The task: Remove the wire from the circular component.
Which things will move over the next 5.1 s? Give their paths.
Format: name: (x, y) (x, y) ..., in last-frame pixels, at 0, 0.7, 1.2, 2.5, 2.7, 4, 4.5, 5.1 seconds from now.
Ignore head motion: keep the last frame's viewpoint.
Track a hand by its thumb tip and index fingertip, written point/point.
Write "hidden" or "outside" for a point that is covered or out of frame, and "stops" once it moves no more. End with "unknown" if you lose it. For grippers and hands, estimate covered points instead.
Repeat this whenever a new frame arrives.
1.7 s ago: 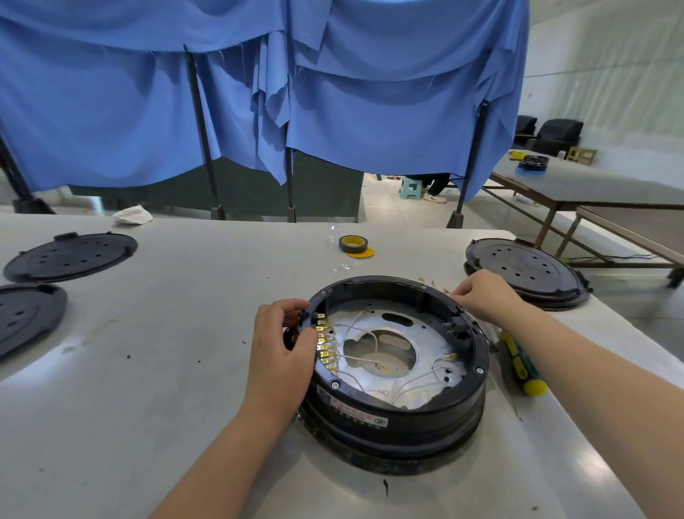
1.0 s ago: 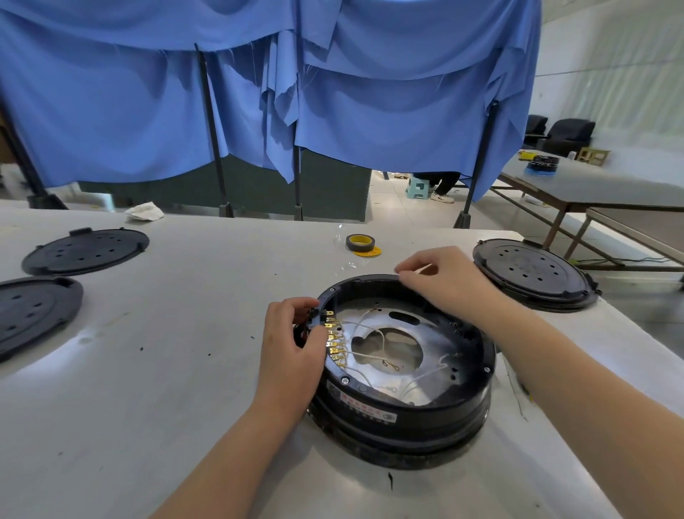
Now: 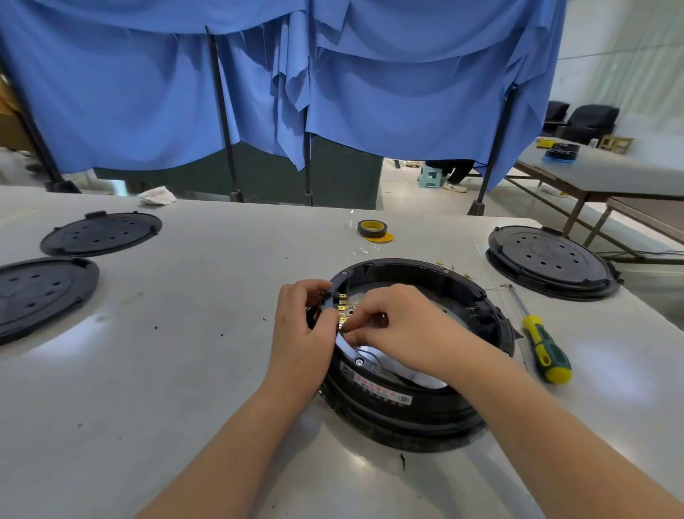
round black housing with metal plate: (415, 352) (413, 353) (419, 363) (423, 369) (430, 377) (438, 389) stops
left hand: (330, 311)/(335, 286) (329, 310)/(333, 286) (330, 313)/(335, 287) (337, 315)/(344, 294) (341, 322)/(349, 297) (350, 325)/(360, 304) stops
right hand: (342, 337)/(340, 334) (354, 306)/(352, 314) (459, 253)/(448, 251) (450, 247)/(444, 245) (413, 259)/(406, 257) (357, 323)/(361, 325) (364, 319)/(367, 320) (359, 335)/(356, 336)

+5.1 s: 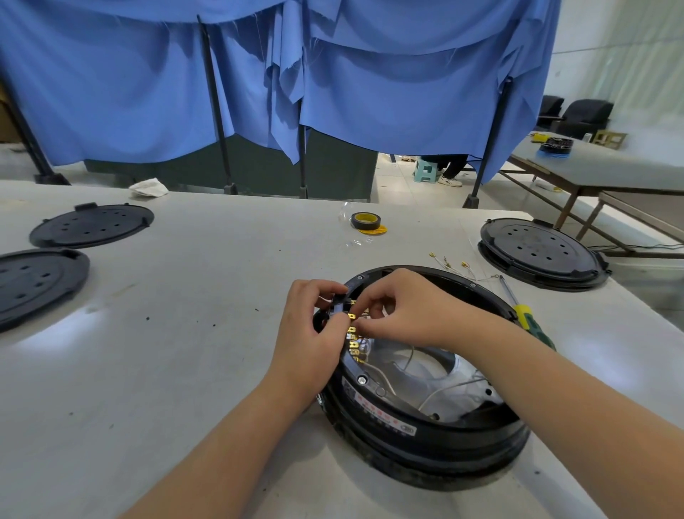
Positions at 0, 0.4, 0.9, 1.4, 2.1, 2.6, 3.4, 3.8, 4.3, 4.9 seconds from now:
right hand: (350, 323)/(347, 325) (347, 322)/(355, 333) (350, 324)/(355, 327) (350, 325)/(356, 329) (354, 325)/(362, 329) (358, 312)/(353, 313) (343, 334)/(345, 337) (350, 335)/(352, 335) (357, 337)/(362, 341) (357, 351)/(371, 358)

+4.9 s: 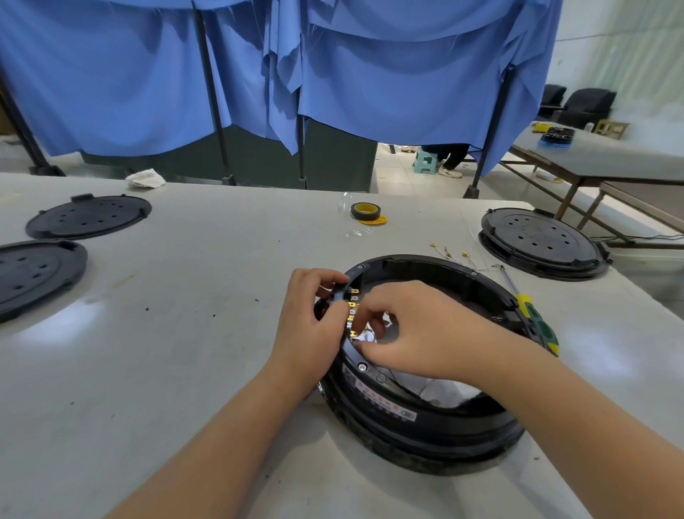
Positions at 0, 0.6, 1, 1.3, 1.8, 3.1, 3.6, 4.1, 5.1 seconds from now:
right hand: (358, 340)/(372, 346) (353, 341)/(368, 344) (356, 341)/(367, 343) (357, 341)/(368, 343) (353, 346)/(376, 347) (377, 335)/(377, 342) (370, 338)/(376, 344) (354, 346)/(363, 342) (358, 344)/(367, 349)

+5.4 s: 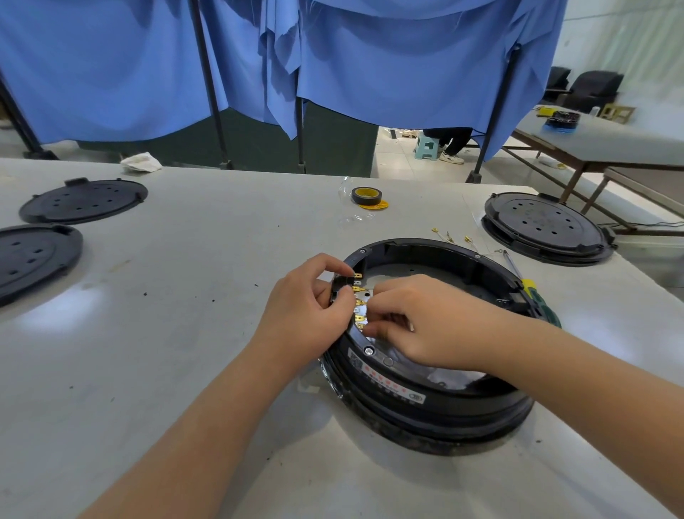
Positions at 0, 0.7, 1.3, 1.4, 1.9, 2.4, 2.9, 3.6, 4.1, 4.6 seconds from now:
white wire with brass terminals: hidden hidden (402, 327) (400, 328) (432, 297) (440, 296) (500, 222) (487, 240) (470, 243) (470, 243)
right hand: (362, 327)/(380, 331) (365, 327)/(388, 335) (387, 314)/(401, 327) (378, 314)/(387, 326) (399, 274)/(388, 272) (410, 278)/(389, 274) (461, 205)/(445, 194) (479, 227)/(481, 230) (467, 232)/(459, 222) (390, 231)/(381, 231)

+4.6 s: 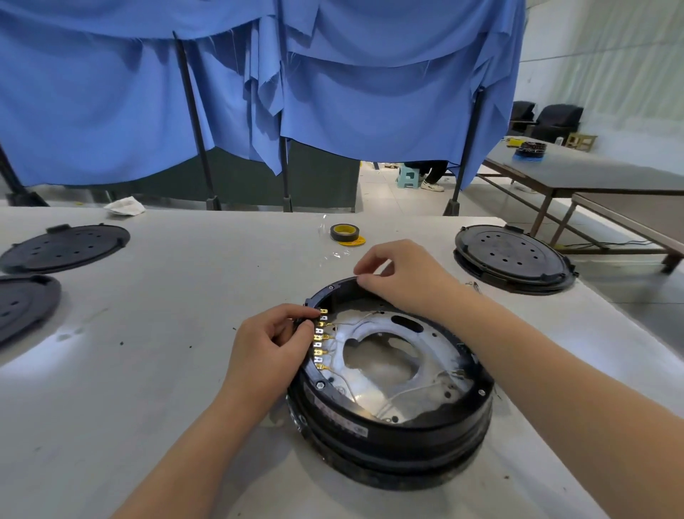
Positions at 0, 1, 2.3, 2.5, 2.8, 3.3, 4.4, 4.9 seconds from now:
left hand: (307, 320)/(323, 315) (318, 322)/(311, 290) stops
right hand: (358, 273)/(350, 273) (323, 325)/(324, 329) (337, 317)/(329, 309) (343, 328)/(330, 320) (328, 337)/(327, 336) (317, 349)/(321, 359) stops

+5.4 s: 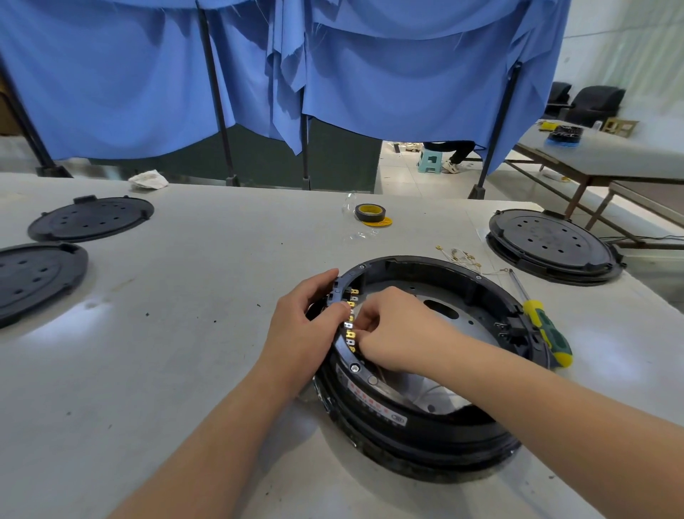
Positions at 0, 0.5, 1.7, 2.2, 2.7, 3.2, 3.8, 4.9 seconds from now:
right hand: (351, 330)/(353, 340) (355, 331)/(356, 342) (359, 332)/(358, 344) (352, 329)/(359, 329) (353, 350)/(360, 359) (348, 346)/(360, 355) (348, 344)/(367, 350) (354, 357)/(361, 346)

